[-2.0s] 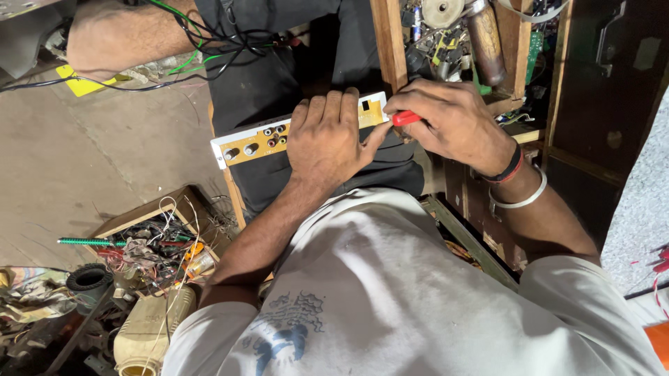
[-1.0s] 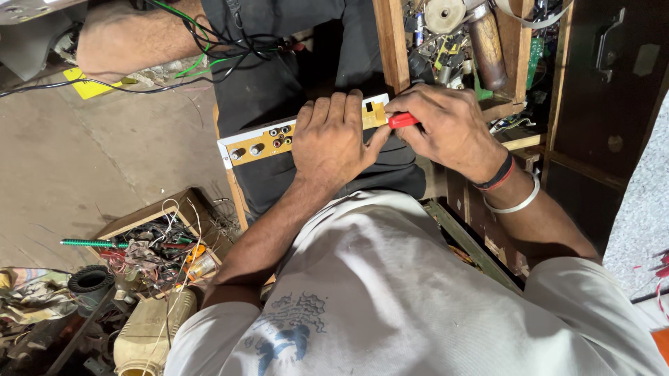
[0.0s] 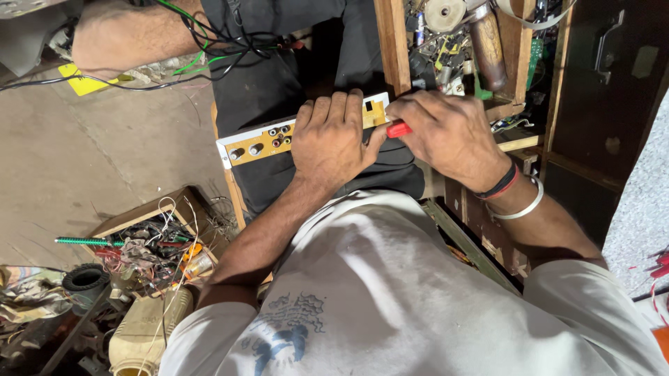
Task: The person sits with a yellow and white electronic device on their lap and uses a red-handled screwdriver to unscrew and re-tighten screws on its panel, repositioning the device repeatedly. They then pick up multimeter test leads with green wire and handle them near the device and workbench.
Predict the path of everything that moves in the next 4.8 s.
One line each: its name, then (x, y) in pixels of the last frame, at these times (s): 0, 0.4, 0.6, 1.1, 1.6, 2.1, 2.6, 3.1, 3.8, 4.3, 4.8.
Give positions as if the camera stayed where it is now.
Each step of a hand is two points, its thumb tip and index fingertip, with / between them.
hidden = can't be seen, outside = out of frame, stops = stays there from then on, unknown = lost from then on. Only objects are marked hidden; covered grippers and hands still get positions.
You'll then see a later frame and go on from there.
yellow and white electronic device: (305, 129) (303, 128) (303, 128) (302, 126) (302, 125) (301, 125) (302, 125) (283, 144) (274, 148) (287, 132) (287, 123)
red-handled screwdriver: (398, 129) (405, 120) (416, 115) (457, 102) (447, 119) (438, 121) (449, 112) (512, 93) (485, 64) (426, 45) (453, 75)
left hand: (386, 128)/(353, 95) (389, 123)/(352, 97) (390, 121)/(351, 95) (390, 119)/(361, 85) (390, 119)/(368, 91) (389, 120)/(368, 94) (389, 122)/(376, 96) (373, 155)/(349, 128) (356, 185)/(341, 155) (372, 151)/(353, 123) (375, 135)/(352, 110)
right hand: (393, 129)/(395, 108) (398, 122)/(394, 106) (397, 115)/(398, 99) (458, 108)/(481, 61) (454, 126)/(495, 102) (441, 128)/(467, 107) (460, 122)/(488, 90) (537, 83)/(579, 43) (457, 55)/(465, 50) (425, 40)/outside (441, 76)/(435, 64)

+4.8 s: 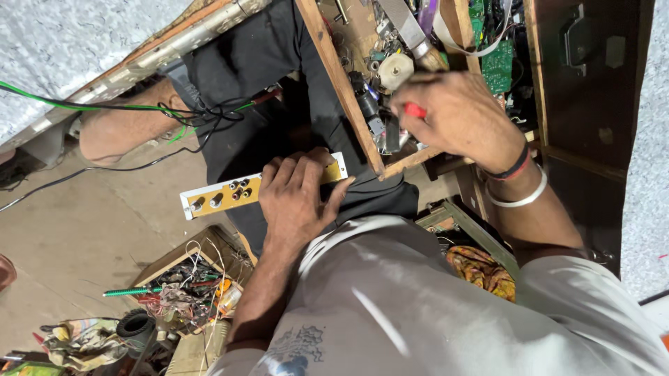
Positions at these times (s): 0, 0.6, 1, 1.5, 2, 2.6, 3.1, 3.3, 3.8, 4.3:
yellow and white electronic device: (263, 186) (265, 186) (265, 181) (269, 184) (271, 177) (274, 176) (278, 178) (276, 178) (276, 172) (274, 169)
red-handled screwdriver: (414, 110) (440, 67) (525, 90) (495, 118) (471, 139) outside (299, 309) (395, 136) (349, 68) (379, 85)
wooden tool drawer: (397, 68) (397, 68) (395, 65) (399, 81) (385, 83) (393, 102) stops
grey ribbon cable: (473, 31) (473, 31) (473, 31) (473, 31) (473, 31) outside (71, 320) stops
yellow packet: hidden hidden hidden (347, 27) (347, 27) (347, 27) (347, 27) (347, 27) (340, 9) (358, 42)
left hand: (350, 179)/(321, 161) (351, 179)/(323, 158) (351, 177)/(324, 158) (356, 178)/(330, 157) (355, 177)/(363, 128) (356, 177)/(362, 133) (357, 178)/(361, 132) (357, 178)/(353, 147) (358, 174)/(362, 131) (357, 175)/(362, 129)
right hand: (402, 113)/(395, 102) (431, 69)/(420, 53) (463, 96)/(515, 75) (464, 157)/(461, 142) (450, 144)/(446, 127) outside (275, 335)/(249, 306) (364, 139)/(350, 120) (362, 70)/(331, 6) (362, 85)/(352, 57)

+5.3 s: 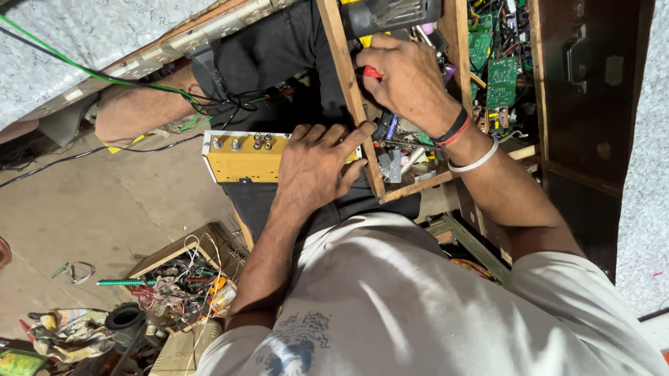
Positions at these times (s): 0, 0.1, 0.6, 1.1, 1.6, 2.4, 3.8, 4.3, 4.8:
yellow and white electronic device: (282, 156) (283, 155) (282, 160) (277, 172) (278, 179) stops
red-handled screwdriver: (372, 72) (372, 72) (433, 66) (480, 118) (425, 151) (397, 157) (390, 160) (395, 158) (384, 166)
left hand: (364, 164)/(370, 124) (365, 164)/(370, 124) (362, 168)/(367, 122) (362, 176)/(345, 130) (360, 170)/(337, 143) (363, 173)/(342, 145) stops
right hand: (367, 75)/(360, 62) (369, 75)/(360, 61) (395, 80)/(397, 77) (455, 153)/(447, 134) (384, 165)/(383, 155) (368, 163)/(366, 156) stops

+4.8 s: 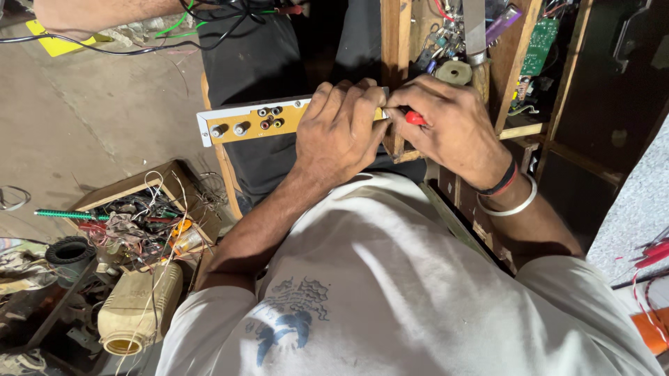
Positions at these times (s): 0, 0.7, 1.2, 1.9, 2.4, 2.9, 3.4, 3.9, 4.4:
yellow and white electronic device: (294, 116) (293, 116) (293, 112) (294, 111) (294, 112) (294, 112) (294, 112) (294, 110) (302, 95)
red-handled screwdriver: (414, 118) (459, 96) (455, 100) (443, 109) (429, 110) (424, 103) (418, 99) (423, 103) outside
left hand: (384, 120)/(377, 87) (388, 121)/(377, 87) (388, 118)/(380, 92) (389, 117)/(382, 94) (386, 117)/(377, 82) (384, 119)/(376, 85) (385, 119)/(375, 87) (387, 116)/(372, 83) (395, 112)/(374, 69)
right hand: (394, 116)/(398, 102) (427, 87)/(419, 81) (455, 93)/(511, 32) (430, 120)/(454, 72) (407, 112)/(424, 58) (401, 113)/(415, 56) (392, 118)/(410, 46) (410, 115)/(423, 55) (473, 16)/outside

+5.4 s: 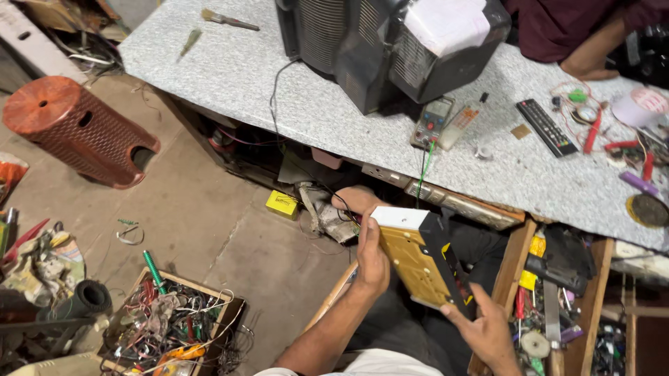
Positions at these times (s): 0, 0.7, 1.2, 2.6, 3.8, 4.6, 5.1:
yellow and white electronic device: (420, 261) (472, 304) (463, 296) hidden hidden hidden hidden
wooden tool drawer: (549, 303) (549, 303) (561, 330) (580, 251) stops
grey digital multimeter: (431, 123) (431, 123) (431, 123) (431, 123) hidden (471, 177) (500, 171)
green and black test leads: (421, 183) (421, 183) (421, 183) (421, 183) (390, 292) (656, 364) (559, 299)
left hand: (368, 218)/(387, 205) (410, 270)/(436, 272) (413, 265)/(432, 260) unknown
right hand: (442, 306)/(452, 283) outside outside (562, 298)/(571, 290) (410, 338)/(405, 321) outside (570, 319)/(576, 305)

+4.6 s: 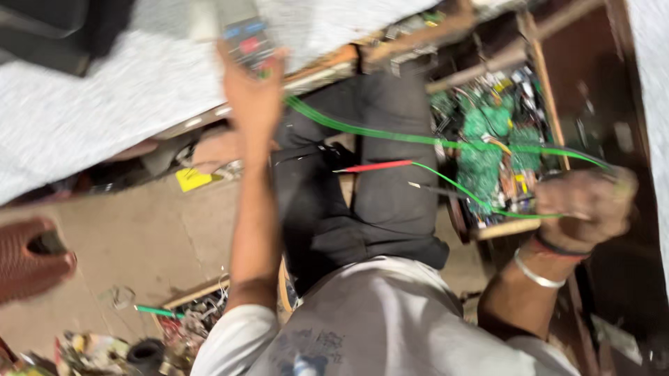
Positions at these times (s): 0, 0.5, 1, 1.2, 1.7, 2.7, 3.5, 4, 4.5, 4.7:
grey digital multimeter: (247, 38) (259, 3) outside stops
green and black test leads: (502, 148) (430, 102) (409, 94) (411, 87) (362, 77) (327, 128) (376, 95) (369, 85) (366, 86) (364, 89)
worn beige sandal: (231, 165) (231, 165) (231, 165) (231, 165) (231, 165) (231, 165) (216, 149) (217, 152) (213, 156) (212, 155)
left hand: (286, 43)/(217, 26) (288, 12)/outside outside (258, 59)/(206, 33) (249, 255)/(236, 249) (217, 199)/(182, 189) (187, 157)/(175, 165) (188, 173)/(170, 179) (207, 187)/(187, 194) (212, 186)/(197, 198)
right hand: (605, 195)/(593, 198) (448, 112)/(451, 87) (415, 131)/(421, 107) (423, 113)/(431, 97) (344, 112)/(342, 71) (310, 135)/(319, 133) (368, 97)/(366, 95) (364, 94)/(362, 89) (356, 92)/(356, 88) (352, 95)/(353, 89)

